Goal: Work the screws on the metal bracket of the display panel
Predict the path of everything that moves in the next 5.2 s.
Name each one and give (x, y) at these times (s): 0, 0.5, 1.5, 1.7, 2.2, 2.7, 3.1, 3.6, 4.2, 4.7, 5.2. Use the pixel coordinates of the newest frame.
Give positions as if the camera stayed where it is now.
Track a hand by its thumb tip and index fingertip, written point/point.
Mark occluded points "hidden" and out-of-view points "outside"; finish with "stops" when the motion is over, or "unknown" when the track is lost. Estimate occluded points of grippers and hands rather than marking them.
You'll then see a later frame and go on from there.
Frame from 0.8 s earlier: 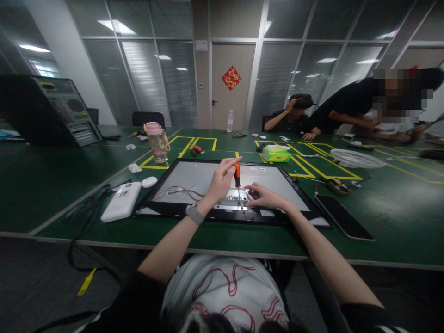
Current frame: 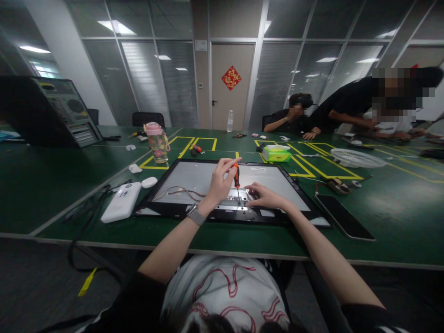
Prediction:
orange and black screwdriver: (237, 181) (236, 181) (236, 182) (237, 182) (236, 182) (238, 183) (238, 181) (217, 177) (219, 181) stops
left hand: (236, 168)/(242, 160) (235, 167)/(241, 158) (238, 169)/(242, 162) (237, 169)/(242, 160) (241, 171)/(241, 166) (242, 171)/(242, 165) (240, 174)/(243, 159) (219, 166)/(214, 156) (223, 170)/(220, 160) (225, 174)/(226, 166) (227, 171)/(228, 163)

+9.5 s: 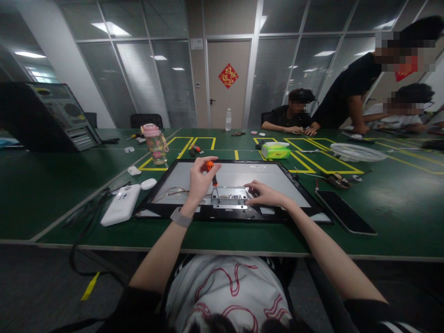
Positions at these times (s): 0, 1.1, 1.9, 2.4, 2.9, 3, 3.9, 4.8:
left hand: (219, 165)/(217, 160) (211, 161)/(217, 155) (212, 162)/(217, 159) (214, 161)/(216, 160) (208, 159)/(215, 158) (212, 160)/(217, 159) stops

